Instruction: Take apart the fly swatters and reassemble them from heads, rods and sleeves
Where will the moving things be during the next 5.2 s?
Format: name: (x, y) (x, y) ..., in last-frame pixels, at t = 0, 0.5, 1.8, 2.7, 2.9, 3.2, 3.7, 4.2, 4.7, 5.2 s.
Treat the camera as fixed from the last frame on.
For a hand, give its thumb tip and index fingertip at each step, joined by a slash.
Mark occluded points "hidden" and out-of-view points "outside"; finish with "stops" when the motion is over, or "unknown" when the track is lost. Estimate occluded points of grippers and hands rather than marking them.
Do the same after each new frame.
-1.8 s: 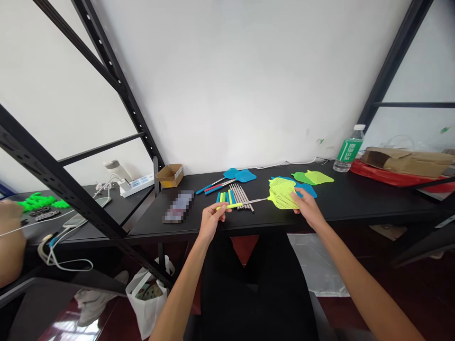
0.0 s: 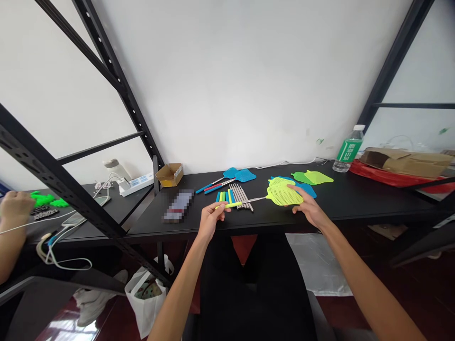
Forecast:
right hand: (297, 206)/(288, 186) (291, 200)/(286, 187) (291, 194)/(287, 188) (292, 194)/(290, 186) (294, 194)/(291, 187) (293, 197)/(289, 189) (292, 199)/(287, 191) (291, 197)/(288, 200) (290, 199)/(289, 185) (291, 199)/(285, 191)

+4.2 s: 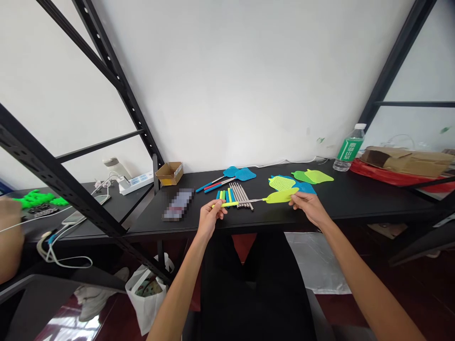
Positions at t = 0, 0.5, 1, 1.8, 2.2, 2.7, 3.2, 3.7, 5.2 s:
yellow-green swatter head: (282, 196) (280, 199) (280, 196) (283, 203) (281, 198) (280, 197) (281, 203) (283, 200) (233, 171)
metal rod with yellow-green sleeve: (238, 203) (238, 203) (238, 202) (240, 207) (238, 204) (238, 204) (240, 207) (240, 205) (214, 184)
left hand: (222, 201)/(226, 202) (224, 204)/(227, 202) (222, 201)/(228, 203) (227, 207)/(231, 206) (224, 202)/(229, 204) (224, 203)/(230, 204) (226, 205)/(231, 205) (226, 204)/(230, 204) (217, 199)/(215, 195)
right hand: (291, 196)/(288, 199) (290, 198)/(289, 184) (291, 198)/(285, 190) (290, 198)/(290, 203) (293, 193)/(288, 184) (289, 199)/(285, 193) (290, 198)/(294, 207) (293, 192)/(286, 188) (289, 192)/(283, 191)

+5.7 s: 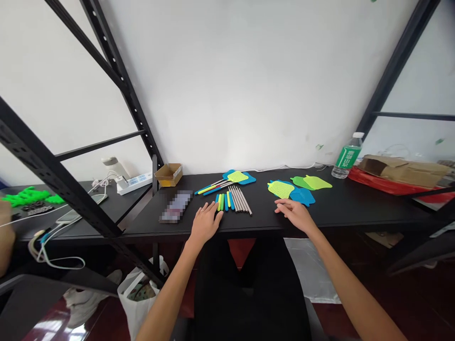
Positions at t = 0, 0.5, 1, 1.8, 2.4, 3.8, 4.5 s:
bare metal rod: (245, 200) (245, 200) (249, 201) (264, 198) (287, 200) stops
blue handle sleeve: (216, 199) (216, 199) (211, 208) (209, 211) (211, 214) stops
left hand: (222, 212)/(220, 204) (218, 213)/(216, 210) (216, 214)/(216, 212) (213, 216)/(214, 205) stops
right hand: (279, 204)/(275, 203) (250, 202)/(255, 204) (249, 204)/(255, 206) (263, 197)/(265, 207) (279, 197)/(279, 201) (280, 197)/(276, 202) (285, 193)/(275, 201)

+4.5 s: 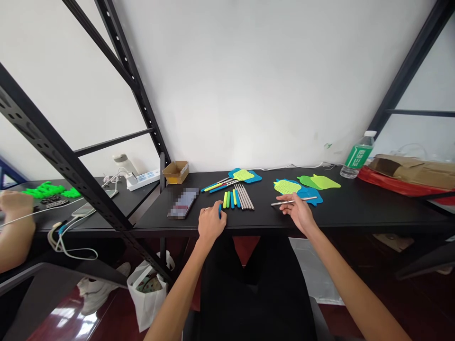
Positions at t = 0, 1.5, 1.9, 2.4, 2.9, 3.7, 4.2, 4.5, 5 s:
bare metal rod: (294, 201) (268, 230) stops
right hand: (293, 192)/(282, 199) (266, 228)/(259, 225) (261, 229)/(258, 229) stops

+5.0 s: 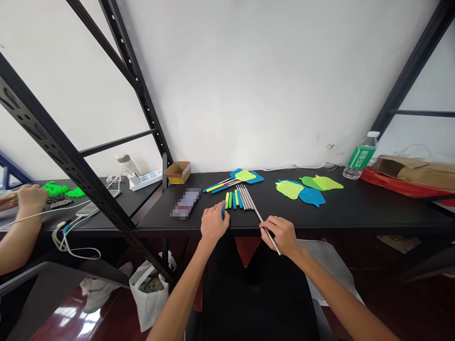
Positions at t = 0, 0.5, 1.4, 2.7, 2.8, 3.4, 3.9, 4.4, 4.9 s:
bare metal rod: (267, 231) (267, 231) (280, 209) (269, 204) (269, 204) (266, 205) stops
blue handle sleeve: (223, 212) (223, 212) (230, 207) stops
right hand: (265, 229)/(261, 229) (264, 229)/(260, 228) (283, 201)/(279, 204) (283, 201)/(277, 202) (282, 201)/(279, 203) (279, 205)/(276, 205) (278, 206)/(274, 206) (277, 206)/(273, 206) (280, 203)/(277, 202)

